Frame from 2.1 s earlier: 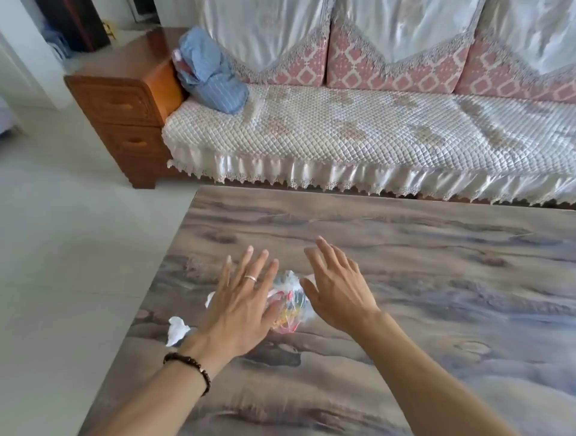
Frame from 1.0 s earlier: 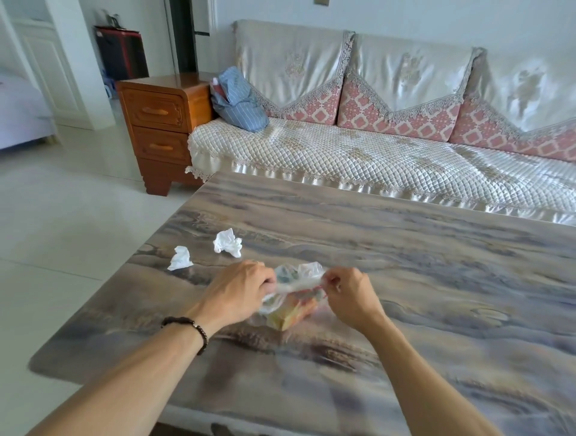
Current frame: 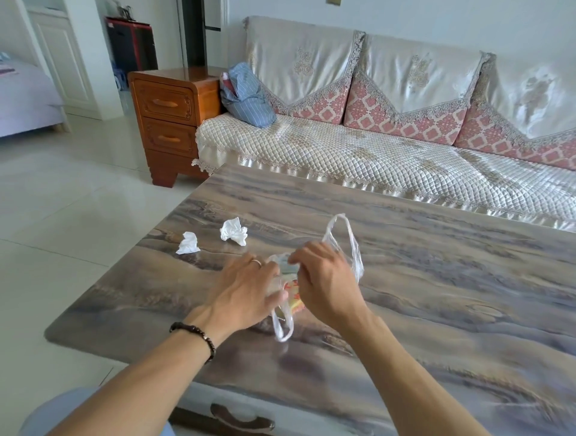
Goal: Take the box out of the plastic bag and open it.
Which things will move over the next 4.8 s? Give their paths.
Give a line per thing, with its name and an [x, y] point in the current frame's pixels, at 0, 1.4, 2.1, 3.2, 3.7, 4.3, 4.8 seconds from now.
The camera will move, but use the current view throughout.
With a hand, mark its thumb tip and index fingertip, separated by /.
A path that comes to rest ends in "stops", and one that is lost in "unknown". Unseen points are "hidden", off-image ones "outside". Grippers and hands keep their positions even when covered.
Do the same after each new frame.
clear plastic bag with red print: [301, 279] [287, 243] [282, 182] [271, 208] stops
yellow printed box lid: [292, 292] [281, 269] [302, 239] [285, 292] [281, 285] [302, 246] [302, 254]
cardboard box tray: hidden [273, 272] [294, 232] [274, 299] [268, 309] [271, 292] [274, 288]
left hand: [283, 290]/[271, 277] [236, 264]/[243, 253] [255, 193]/[245, 181] [273, 313]/[254, 259] [271, 310]/[246, 252] [274, 306]/[254, 257] [274, 321]/[261, 244]
right hand: [307, 266]/[291, 264] [293, 257]/[286, 261] [308, 222]/[301, 230] [289, 290]/[306, 268] [277, 302]/[273, 266] [313, 229]/[311, 240] [315, 261]/[312, 255]

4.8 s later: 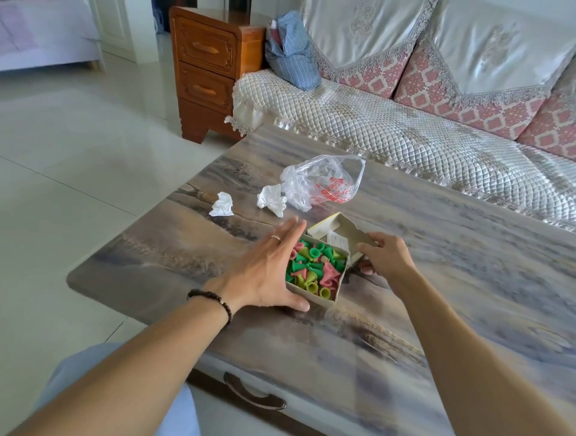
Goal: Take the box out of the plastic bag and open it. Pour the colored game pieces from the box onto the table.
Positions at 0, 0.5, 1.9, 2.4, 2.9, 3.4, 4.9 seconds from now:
yellow printed box lid: [340, 236] [331, 210] [322, 200] stops
cardboard box tray: [316, 272] [301, 271] [311, 269] [313, 280] [303, 283] [317, 284] [354, 289]
small white paper slip: [337, 241] [325, 212] [344, 233] [321, 228] [327, 231] stops
bunch of colored cone game pieces: [316, 268] [301, 265] [310, 262] [312, 274] [298, 275] [315, 277] [358, 285]
left hand: [312, 308]/[307, 219] [296, 302]/[300, 234] [310, 296]/[305, 227] [301, 309]/[294, 238] [304, 308]/[297, 245] [311, 311]/[302, 243] [357, 314]/[347, 248]
right hand: [360, 248]/[357, 240] [342, 227]/[345, 228] [352, 227]/[351, 227] [326, 235]/[324, 234] [301, 250]/[316, 262] [331, 233]/[339, 260] [355, 260]/[370, 280]

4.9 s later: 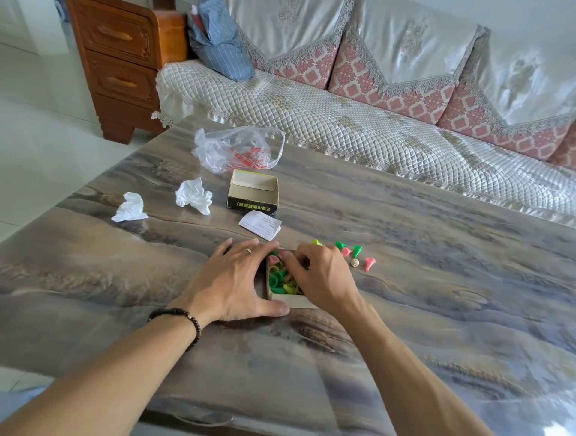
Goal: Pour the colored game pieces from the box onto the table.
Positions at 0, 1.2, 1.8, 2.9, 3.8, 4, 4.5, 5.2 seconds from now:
bunch of colored cone game pieces: [286, 277] [283, 280] [290, 279] [342, 253] stops
right hand: [288, 251]/[304, 270] [276, 261]/[283, 261] [338, 217]/[344, 245] [286, 247]/[305, 273] [288, 262]/[278, 249] [274, 277]/[266, 258] [286, 265]/[285, 264] [311, 242]/[307, 229]

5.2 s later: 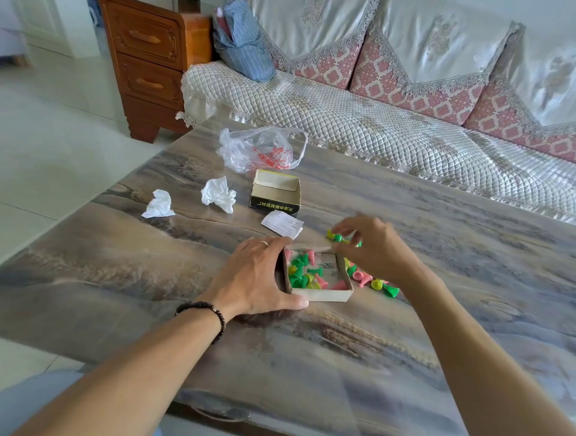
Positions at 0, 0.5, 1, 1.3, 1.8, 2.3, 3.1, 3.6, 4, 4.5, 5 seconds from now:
right hand: [334, 243]/[329, 230] [307, 272]/[299, 270] [337, 239]/[341, 241] [353, 251]/[352, 252] [299, 275]/[290, 258] [346, 241]/[349, 239] [293, 275]/[290, 270] [342, 242]/[346, 239] [335, 238]/[329, 237] [295, 261]/[317, 284] [383, 215]/[375, 234]

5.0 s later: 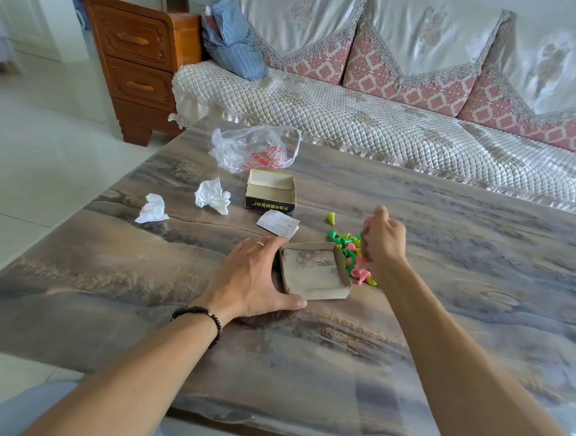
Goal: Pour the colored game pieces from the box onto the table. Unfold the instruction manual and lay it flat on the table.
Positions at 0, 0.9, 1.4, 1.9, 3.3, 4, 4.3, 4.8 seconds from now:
cardboard box tray: [314, 271] [311, 275] [300, 269] [205, 264] [230, 305] stops
white printed game instruction sheet: [311, 269] [298, 271] [301, 247] [278, 234] [357, 273] [390, 257] [421, 283] [419, 317]
left hand: [307, 303]/[288, 239] [306, 304]/[288, 243] [305, 290]/[278, 232] [224, 291]/[181, 227] [361, 260]/[341, 191] [330, 235]/[306, 190] [460, 231]/[421, 253] [444, 262]/[444, 269]
right hand: [380, 212]/[371, 231] [296, 277]/[305, 263] [310, 238]/[314, 240] [292, 225]/[293, 239] [390, 262]/[385, 264] [443, 255]/[430, 263] [435, 274]/[449, 285] [446, 272]/[426, 280]

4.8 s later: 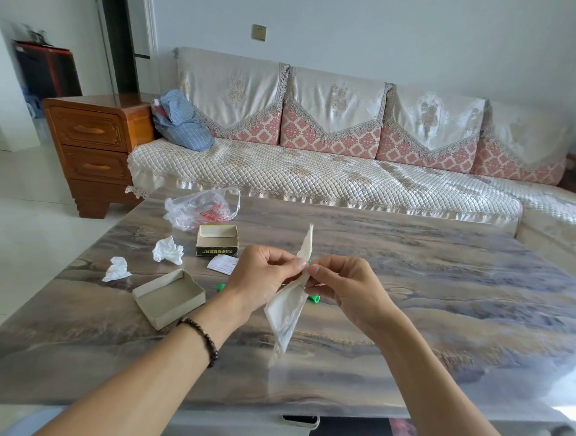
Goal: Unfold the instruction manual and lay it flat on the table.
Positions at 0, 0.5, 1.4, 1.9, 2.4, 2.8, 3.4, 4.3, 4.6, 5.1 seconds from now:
white printed game instruction sheet: [292, 295] [290, 303] [318, 269] [309, 300] [309, 311] [325, 308] [351, 308] [396, 323] [388, 317] [398, 303]
left hand: [307, 261]/[309, 266] [298, 267]/[302, 277] [318, 274]/[300, 242] [304, 259]/[294, 272] [304, 254]/[289, 251] [277, 242]/[271, 242] [361, 233]/[349, 252] [358, 272]/[361, 275] [363, 262]/[361, 254] [381, 258]/[375, 232]
right hand: [307, 267]/[301, 274] [310, 275]/[311, 277] [341, 254]/[339, 256] [377, 226]/[360, 246] [375, 252]/[375, 251] [368, 245]/[363, 256] [393, 294]/[386, 286] [440, 267]/[440, 271] [436, 264]/[431, 267] [423, 248]/[423, 248]

